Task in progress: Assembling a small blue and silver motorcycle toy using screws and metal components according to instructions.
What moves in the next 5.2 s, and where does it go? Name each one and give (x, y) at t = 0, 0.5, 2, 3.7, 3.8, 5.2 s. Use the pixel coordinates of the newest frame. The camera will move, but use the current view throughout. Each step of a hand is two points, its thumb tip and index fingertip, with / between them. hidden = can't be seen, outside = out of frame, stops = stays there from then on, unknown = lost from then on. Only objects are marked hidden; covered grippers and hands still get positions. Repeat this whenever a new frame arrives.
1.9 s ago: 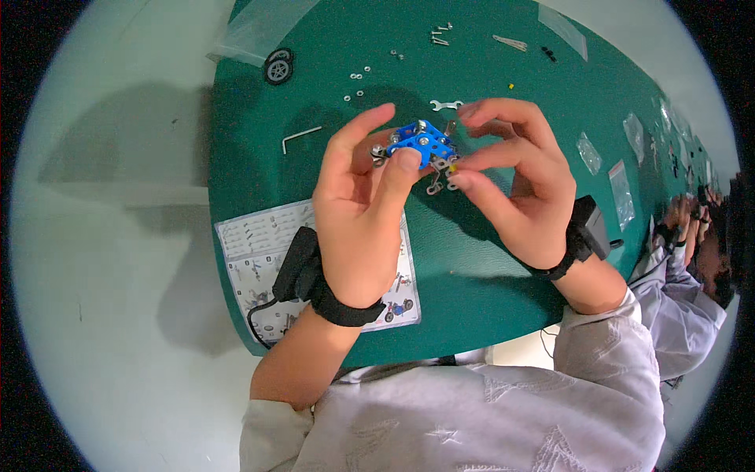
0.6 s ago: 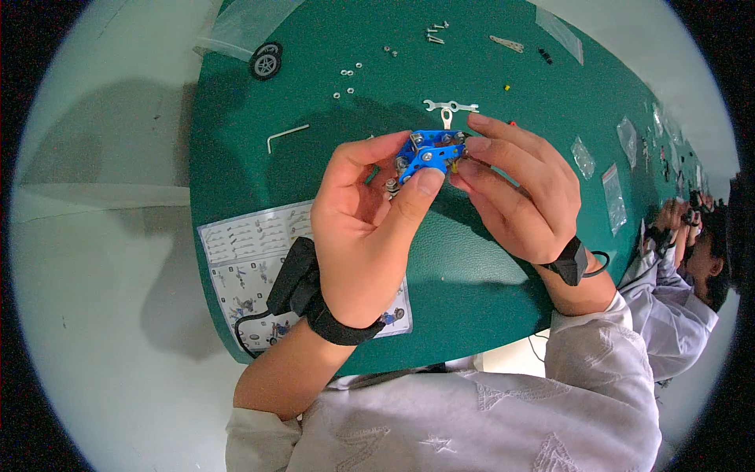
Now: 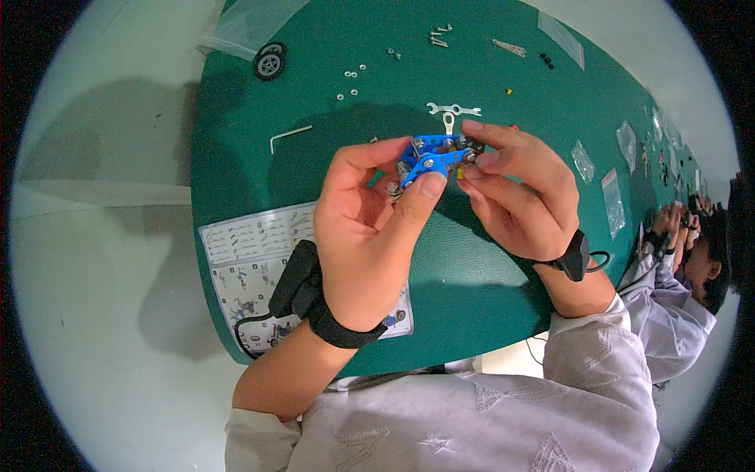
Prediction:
blue and silver toy motorcycle frame: (431, 159) (429, 162) (425, 156) (407, 143) (408, 143) (418, 145)
small yellow plastic piece: (460, 172) (456, 169) (456, 154) (445, 151) (445, 151) hidden
left hand: (435, 184)/(403, 142) (438, 190)/(402, 151) (436, 183)/(397, 145) (416, 165)/(380, 143) (418, 167)/(381, 143) (429, 174)/(390, 150)
right hand: (459, 185)/(474, 175) (462, 178)/(469, 170) (460, 171)/(471, 155) (462, 162)/(465, 143) (462, 162)/(462, 144) (457, 157)/(457, 140)

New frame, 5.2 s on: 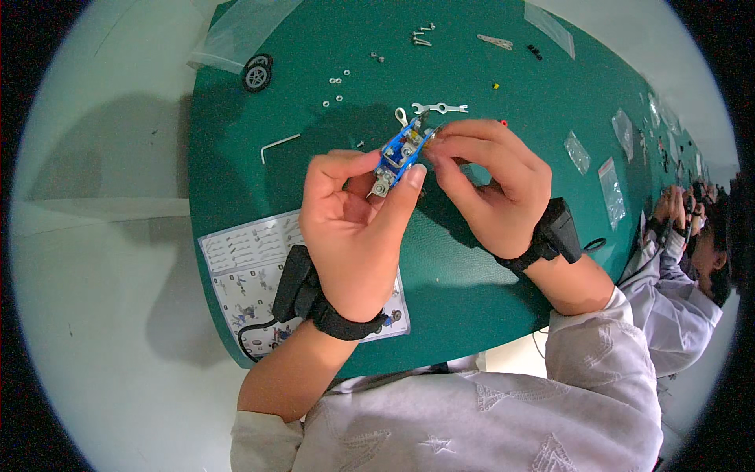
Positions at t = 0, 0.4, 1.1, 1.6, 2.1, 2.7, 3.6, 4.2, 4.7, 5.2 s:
blue and silver toy motorcycle frame: (402, 151) (401, 147) (397, 148) (365, 130) (365, 132) (366, 132) (394, 137) (394, 138) (402, 138) (401, 137)
small yellow plastic piece: hidden hidden (422, 147) (439, 242) (416, 246) (422, 219) (426, 167) (428, 135) hidden hidden
left hand: (416, 179)/(375, 158) (416, 174)/(373, 156) (412, 173)/(372, 152) (382, 155)/(346, 138) (380, 148)/(353, 111) (378, 142)/(361, 114) (406, 152)/(386, 135) (406, 152)/(388, 136) (413, 158)/(394, 131) (414, 158)/(394, 135)
right hand: (443, 160)/(441, 144) (439, 153)/(443, 138) (437, 161)/(449, 140) (446, 166)/(444, 151) (432, 244)/(432, 230) (441, 222)/(436, 212) (439, 150)/(440, 134) (437, 143)/(437, 131) (433, 144)/(434, 131) (434, 138)/(436, 126)

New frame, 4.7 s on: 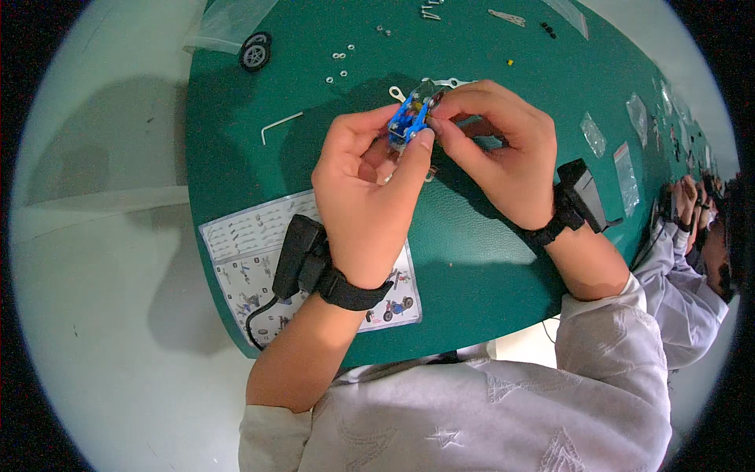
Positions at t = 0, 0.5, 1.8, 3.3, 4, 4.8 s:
blue and silver toy motorcycle frame: (410, 118) (409, 117) (411, 115) (407, 122) (424, 117) (432, 129)
left hand: (423, 139)/(401, 111) (423, 139)/(401, 114) (424, 139)/(402, 111) (427, 144)/(371, 81) (410, 126)/(401, 89) (406, 126)/(397, 83)
right hand: (444, 124)/(445, 110) (445, 118)/(446, 106) (440, 120)/(436, 111) (449, 136)/(435, 125) (467, 131)/(449, 174) (473, 135)/(471, 187)

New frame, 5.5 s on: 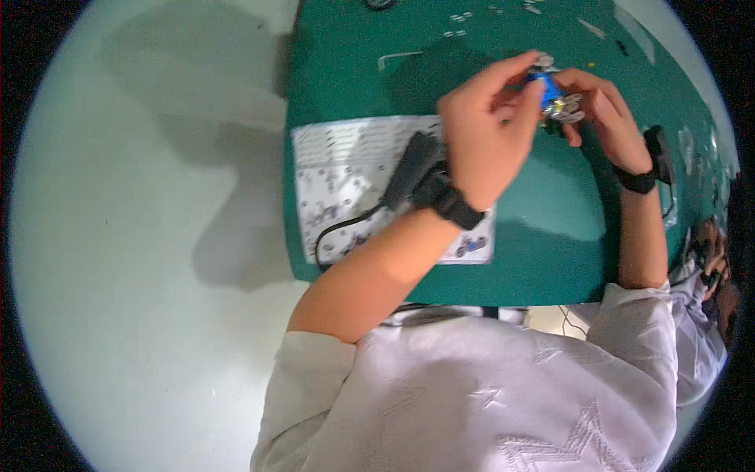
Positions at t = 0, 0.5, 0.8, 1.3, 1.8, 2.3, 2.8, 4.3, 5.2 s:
blue and silver toy motorcycle frame: (551, 93) (560, 81) (563, 81) (574, 72) (577, 94) (577, 93) (578, 96) (577, 97) (561, 94)
left hand: (543, 85)/(534, 52) (559, 89)/(555, 56) (561, 94)/(554, 58) (579, 129)/(578, 107) (580, 112)/(559, 85) (576, 106)/(558, 88) (578, 111)/(558, 93) (579, 113)/(559, 95) (573, 107)/(555, 91)
right hand: (591, 85)/(555, 89) (566, 96)/(552, 84) (568, 96)/(553, 83) (587, 78)/(565, 65) (591, 111)/(573, 100) (588, 114)/(572, 92) (586, 110)/(574, 89) (587, 108)/(580, 88) (587, 110)/(574, 91)

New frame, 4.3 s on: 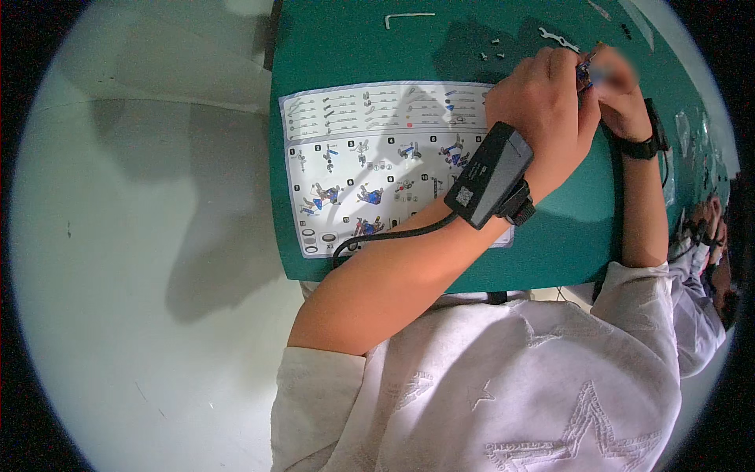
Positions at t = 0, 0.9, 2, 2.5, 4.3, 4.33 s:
blue and silver toy motorcycle frame: (586, 74) (569, 70) (537, 70) (496, 49) (556, 100) (556, 100)
small yellow plastic piece: (600, 44) (600, 44) (600, 44) (600, 44) (603, 114) (604, 114)
left hand: (591, 91)/(571, 71) (584, 84)/(565, 67) (565, 71)/(556, 59) (534, 47)/(522, 36) (589, 123)/(578, 109) (590, 124)/(578, 110)
right hand: (594, 86)/(586, 65) (595, 88)/(580, 69) (607, 58)/(597, 45) (614, 51)/(611, 40) (611, 111)/(600, 107) (612, 113)/(602, 109)

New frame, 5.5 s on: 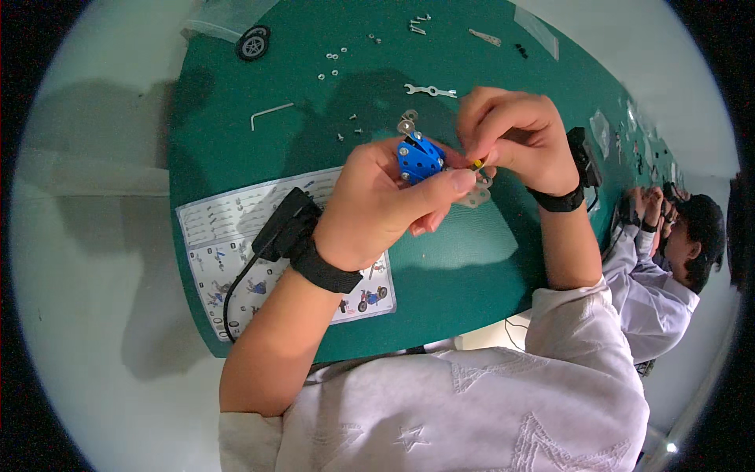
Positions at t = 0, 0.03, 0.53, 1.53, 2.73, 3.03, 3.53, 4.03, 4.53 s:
blue and silver toy motorcycle frame: (422, 160) (422, 162) (427, 165) (442, 190) (438, 182) (437, 181) (425, 175) (418, 143) (415, 134)
small yellow plastic piece: (477, 164) (477, 166) (481, 172) (497, 204) (496, 201) (490, 198) (483, 188) (465, 134) (460, 127)
left hand: (467, 177)/(463, 179) (467, 179)/(464, 180) (470, 188)/(467, 193) (482, 222)/(475, 209) (479, 218)/(473, 209) (478, 216)/(471, 208) (469, 200)/(466, 195) (441, 159)/(440, 127) (422, 141)/(430, 122)
right hand: (485, 162)/(470, 156) (485, 163)/(469, 157) (486, 175)/(469, 167) (508, 208)/(497, 194) (500, 202)/(494, 188) (502, 198)/(499, 187) (488, 183)/(486, 172) (471, 157)/(463, 127) (468, 146)/(461, 121)

